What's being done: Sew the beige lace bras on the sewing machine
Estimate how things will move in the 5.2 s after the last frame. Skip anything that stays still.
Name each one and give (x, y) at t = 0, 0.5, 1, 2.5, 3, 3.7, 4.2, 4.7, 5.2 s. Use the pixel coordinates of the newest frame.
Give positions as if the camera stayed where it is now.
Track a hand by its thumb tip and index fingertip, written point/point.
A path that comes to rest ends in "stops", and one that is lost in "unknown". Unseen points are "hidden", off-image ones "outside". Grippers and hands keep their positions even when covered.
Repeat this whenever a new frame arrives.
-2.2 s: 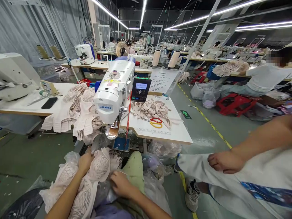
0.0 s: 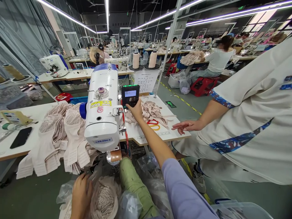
bundle of beige lace bras in clear plastic: (98, 199) (96, 200) outside (85, 207) stops
beige lace bra: hidden hidden hidden outside (124, 205) (131, 196) (118, 172) (116, 166) (116, 167)
left hand: (93, 182)/(92, 179) (95, 181)/(93, 183) (100, 196)/(95, 206) (104, 203)/(102, 215) (120, 184)/(118, 194) (125, 180)/(122, 190) (113, 160)/(109, 166) (107, 154)/(105, 157) (107, 154)/(105, 157)
right hand: (127, 104)/(136, 97) (126, 106)/(138, 96) outside outside (134, 207)/(140, 199) outside (119, 159)/(127, 166) (118, 155)/(119, 149) (120, 155)/(120, 149)

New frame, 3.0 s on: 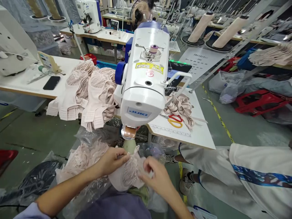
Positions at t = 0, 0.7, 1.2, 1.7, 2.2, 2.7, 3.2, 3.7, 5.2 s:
beige lace bra: (127, 172) (137, 169) (131, 145) (129, 139) (128, 139) (132, 147) (138, 146) (135, 169) (131, 136)
left hand: (130, 155)/(124, 161) (135, 154)/(129, 160) (129, 133)/(122, 136) (123, 125)/(120, 127) (122, 125)/(121, 126) (112, 128)/(113, 126) (111, 141)/(114, 138) (131, 159)/(123, 161) (124, 123)/(120, 124)
right hand: (136, 177)/(141, 173) (141, 210)/(136, 211) (135, 135)/(139, 143) (133, 130)/(134, 126) (134, 131)/(134, 126) (138, 152)/(134, 150) (152, 151)/(148, 155) (134, 158)/(131, 156) (135, 129)/(136, 129)

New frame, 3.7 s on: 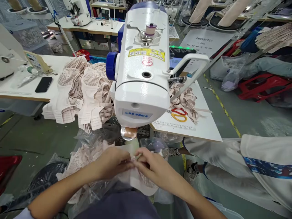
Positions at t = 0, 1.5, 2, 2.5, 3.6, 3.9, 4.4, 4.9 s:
beige lace bra: (138, 175) (130, 140) (127, 140) (134, 140) (130, 146) (129, 149) (130, 143) (129, 143)
left hand: (132, 163)/(124, 166) (123, 124)/(117, 125) unknown
right hand: (136, 162)/(132, 160) (135, 129)/(136, 129) (137, 131)/(137, 127) (146, 138)/(140, 136) (131, 131)/(139, 139) (132, 133)/(134, 142) (132, 130)/(131, 127) (134, 130)/(138, 136)

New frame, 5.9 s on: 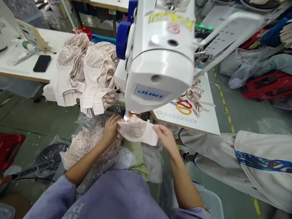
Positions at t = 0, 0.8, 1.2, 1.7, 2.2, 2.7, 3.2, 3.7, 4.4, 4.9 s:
bundle of beige lace bras in clear plastic: (88, 148) (90, 150) (89, 154) (90, 150) stops
beige lace bra: hidden hidden hidden (93, 173) (132, 168) (135, 149) (135, 135) (135, 129) (133, 130) (142, 134)
left hand: (119, 127)/(124, 121) (82, 165)/(73, 165) (71, 167)/(67, 176) (89, 159)/(89, 162) (125, 150)/(120, 156) (134, 137)/(122, 142) (129, 116)/(123, 120) (125, 113)/(125, 114) (123, 111)/(120, 113) (128, 124)/(129, 118)
right hand: (154, 126)/(152, 132) (105, 164)/(103, 158) (99, 172)/(100, 165) (90, 197)/(93, 186) (144, 183)/(145, 176) (139, 138)/(140, 142) (141, 123)/(142, 128) (141, 116)/(145, 123) (139, 142)/(134, 131) (154, 141)/(151, 147)

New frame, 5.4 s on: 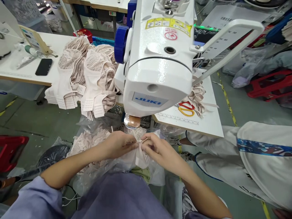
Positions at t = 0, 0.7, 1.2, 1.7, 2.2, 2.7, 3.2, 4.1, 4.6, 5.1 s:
beige lace bra: (138, 152) (133, 128) (133, 128) (130, 128) (133, 128) (134, 131) (132, 134) (132, 129) (132, 128) (140, 133)
right hand: (142, 145)/(137, 143) (138, 120)/(136, 117) (137, 119)/(136, 118) (145, 124)/(137, 120) (140, 129)/(138, 125) (141, 147)/(139, 148) (135, 123)/(145, 132) (137, 118)/(144, 127) (143, 123)/(149, 132) (159, 129)/(160, 137)

